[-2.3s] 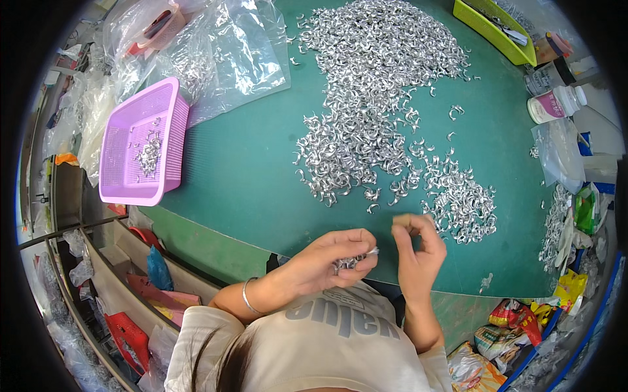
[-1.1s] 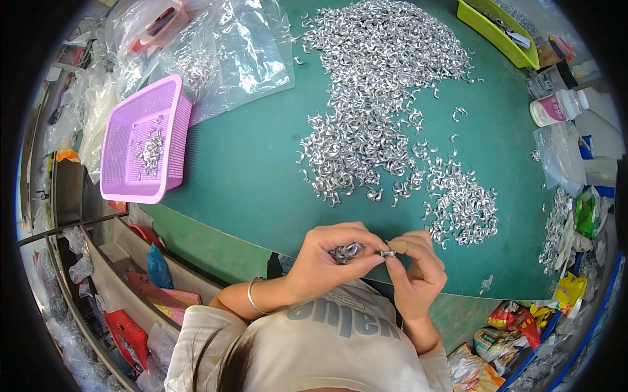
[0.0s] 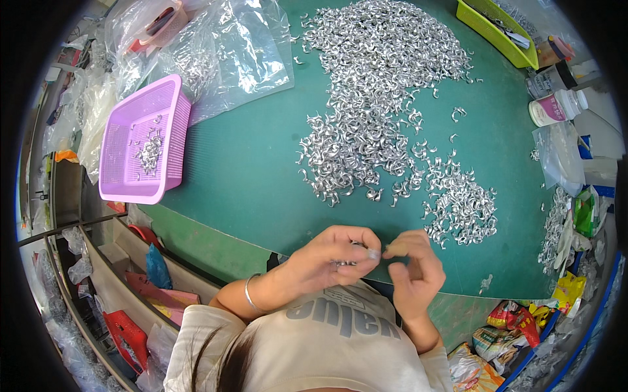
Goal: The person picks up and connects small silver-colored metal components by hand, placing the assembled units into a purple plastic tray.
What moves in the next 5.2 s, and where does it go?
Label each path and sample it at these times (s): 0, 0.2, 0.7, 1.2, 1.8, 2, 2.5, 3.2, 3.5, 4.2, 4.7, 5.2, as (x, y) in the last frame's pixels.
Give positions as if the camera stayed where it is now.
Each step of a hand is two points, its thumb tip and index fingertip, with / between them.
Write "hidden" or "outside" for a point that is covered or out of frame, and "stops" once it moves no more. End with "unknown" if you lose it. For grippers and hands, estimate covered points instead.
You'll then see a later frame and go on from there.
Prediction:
handful of small silver metal parts: (347, 261) (342, 241) (344, 231) (347, 240) (353, 242) (358, 240) (348, 244) (343, 243) (349, 239) (355, 236) (356, 239) (359, 244)
curved silver metal clip: hidden hidden (385, 231) (387, 245) (387, 251) (384, 249) (369, 231) hidden hidden hidden hidden hidden
curved silver metal clip: hidden hidden hidden hidden hidden hidden hidden (397, 213) (399, 214) (388, 240) (391, 244) (388, 247)
left hand: (365, 250)/(376, 255) (346, 241)/(359, 242) (373, 230)/(378, 220) (376, 244)/(382, 241) (377, 245)/(383, 248) (377, 242)/(382, 243) (368, 221)/(375, 230) (355, 217)/(364, 234) (368, 224)/(376, 241) (379, 237)/(383, 238) (379, 243)/(385, 242) (382, 247)/(389, 245)
right hand: (381, 259)/(392, 250) (405, 222)/(414, 208) (390, 238)/(390, 230) (382, 253)/(392, 241) (382, 255)/(395, 245) (382, 253)/(393, 242) (402, 201)/(409, 188) (417, 225)/(426, 217) (400, 227)/(406, 222) (388, 251)/(393, 245) (387, 250)/(400, 242) (387, 255)/(398, 246)

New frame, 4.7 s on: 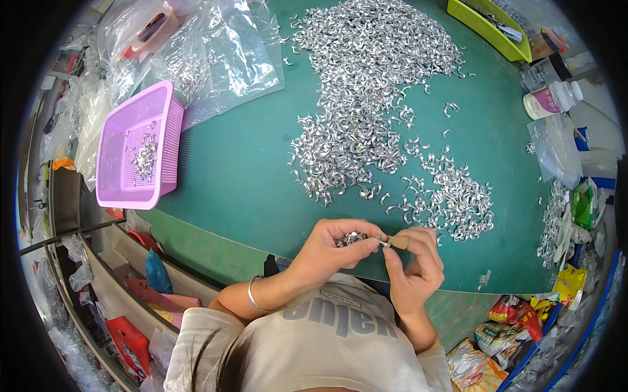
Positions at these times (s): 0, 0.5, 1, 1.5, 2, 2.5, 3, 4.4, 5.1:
handful of small silver metal parts: (350, 239) (353, 243) (354, 255) (359, 248) (360, 247) (356, 261) (345, 236) (353, 259) (346, 233)
curved silver metal clip: hidden hidden (401, 241) (395, 254) (396, 256) (379, 257) hidden hidden hidden
curved silver metal clip: hidden hidden hidden hidden hidden hidden (390, 214) (385, 251) hidden
curved silver metal clip: hidden hidden hidden hidden hidden hidden (385, 198) (385, 198) (378, 236)
left hand: (373, 242)/(379, 241) (376, 246)/(383, 244) (370, 241)/(378, 246) (386, 256)/(391, 250) (387, 256)/(389, 254) (370, 253)/(380, 258) (368, 228)/(374, 241) (372, 239)/(376, 253) (370, 230)/(377, 234)
right hand: (381, 249)/(394, 240) (382, 254)/(392, 245) (404, 245)/(410, 237) (392, 261)/(402, 245) (390, 261)/(404, 251) (393, 259)/(404, 253) (391, 222)/(399, 216) (385, 256)/(394, 242) (379, 240)/(382, 227)

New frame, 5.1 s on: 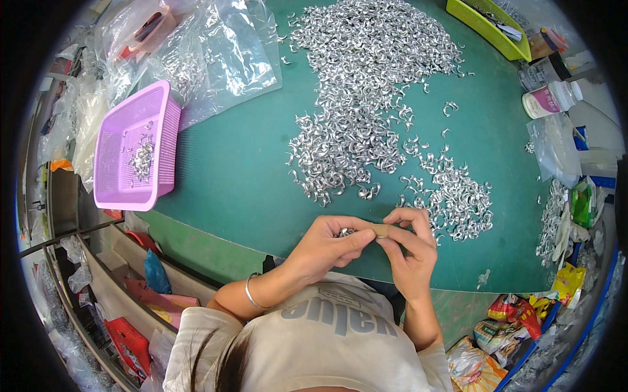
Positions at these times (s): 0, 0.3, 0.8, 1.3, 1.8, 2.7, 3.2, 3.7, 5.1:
handful of small silver metal parts: (345, 233) (344, 239) (345, 248) (347, 250) (341, 248) (335, 237) (346, 236) (340, 251) (337, 235)
curved silver metal clip: hidden hidden hidden hidden (377, 190) (380, 237) (380, 243) (348, 234) hidden
left hand: (369, 230)/(376, 234) (374, 244)/(377, 235) (374, 255)/(378, 245) (373, 254)/(377, 243) (350, 224)/(359, 245) (368, 240)/(370, 229) (369, 242)/(374, 241) (352, 240)/(356, 244) (365, 239)/(368, 232)
right hand: (378, 240)/(381, 227) (381, 247)/(391, 230) (383, 251)/(392, 240) (387, 247)/(393, 240) (381, 200)/(385, 183) (377, 242)/(380, 230) (378, 245)/(384, 235) (383, 234)/(389, 217) (374, 246)/(382, 235)

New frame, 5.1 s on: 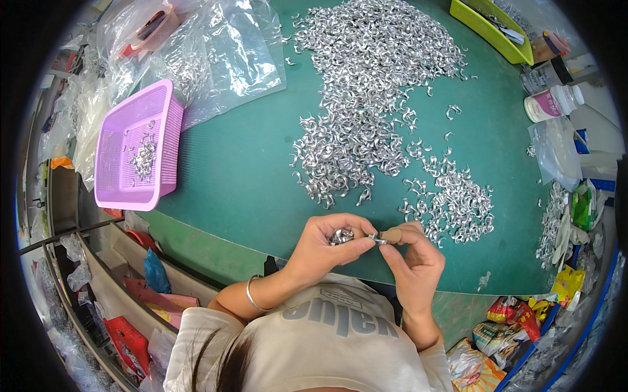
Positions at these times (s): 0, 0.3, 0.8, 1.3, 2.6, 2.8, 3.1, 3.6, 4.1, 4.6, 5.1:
handful of small silver metal parts: (341, 237) (343, 240) (345, 242) (337, 252) (348, 253) (340, 246) (340, 238) (340, 243) (341, 247) (338, 264) (315, 315)
curved silver metal clip: hidden hidden hidden hidden (384, 252) (376, 251) (380, 244) (383, 248) (386, 250) (384, 273) (361, 333)
left hand: (368, 241)/(371, 234) (371, 245)/(375, 241) (373, 246)/(377, 239) (349, 222)/(353, 247) (373, 257)/(384, 244) (371, 255)/(379, 246) (368, 246)/(373, 240) (373, 251)/(375, 243) (371, 257)/(378, 245) (371, 273)/(380, 265) (348, 329)/(358, 323)
right hand: (377, 248)/(385, 237) (378, 251)/(388, 240) (378, 254)/(389, 241) (365, 208)/(370, 187) (377, 251)/(386, 219) (380, 252)/(386, 220) (380, 254)/(397, 222) (383, 253)/(398, 236) (386, 257)/(402, 241) (381, 280)/(401, 271) (357, 337)/(370, 340)

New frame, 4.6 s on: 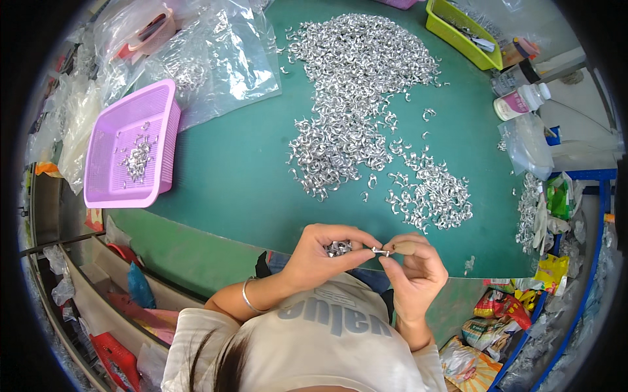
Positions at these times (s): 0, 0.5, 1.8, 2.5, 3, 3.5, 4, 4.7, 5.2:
handful of small silver metal parts: (338, 248) (322, 296) (322, 261) hidden hidden hidden (368, 248) (378, 236) (374, 247)
small pile of curved silver parts: (435, 193) (435, 193) (435, 193) (435, 193) (428, 184) (382, 158) (398, 175) stops
curved silver metal clip: (381, 252) (369, 307) (433, 233) (496, 144) hidden hidden hidden hidden hidden
curved silver metal clip: hidden hidden hidden hidden hidden hidden (460, 157) (417, 236) (414, 247)
left hand: (369, 254)/(377, 245) (355, 306)/(365, 298) (349, 264)/(357, 251) (192, 378)/(224, 379) outside (245, 300)/(253, 310) (393, 226)/(393, 241) (406, 242)/(411, 230) (404, 251)/(412, 239)
right hand: (378, 259)/(397, 247) (365, 312)/(379, 311) (431, 240)/(436, 234) (496, 149)/(501, 147) (439, 192)/(464, 175) (370, 176)/(387, 148) (463, 162)/(467, 157) (414, 243)/(422, 229) (409, 251)/(426, 238)

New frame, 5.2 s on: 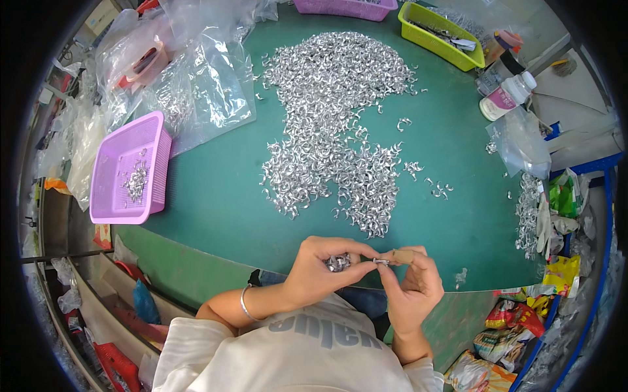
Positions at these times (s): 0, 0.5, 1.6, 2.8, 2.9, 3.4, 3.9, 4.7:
handful of small silver metal parts: (338, 263) (332, 263) (334, 259) (337, 262) (333, 253) (291, 276) (275, 287) (340, 268)
curved silver metal clip: (381, 262) (375, 263) (373, 264) (362, 277) hidden hidden hidden (372, 269)
left hand: (369, 266)/(377, 254) (364, 264)/(371, 254) (361, 260)/(366, 264) (353, 237)/(348, 257) (343, 226)/(343, 248) (299, 242)/(301, 265) (279, 254)/(285, 273) (367, 277)/(368, 266)
right hand: (378, 266)/(393, 252) (368, 271)/(381, 257) (367, 269)/(382, 257) (366, 254)/(369, 247) (386, 234)/(391, 229) (354, 294)/(353, 286) (336, 288)/(332, 280) (376, 269)/(379, 261)

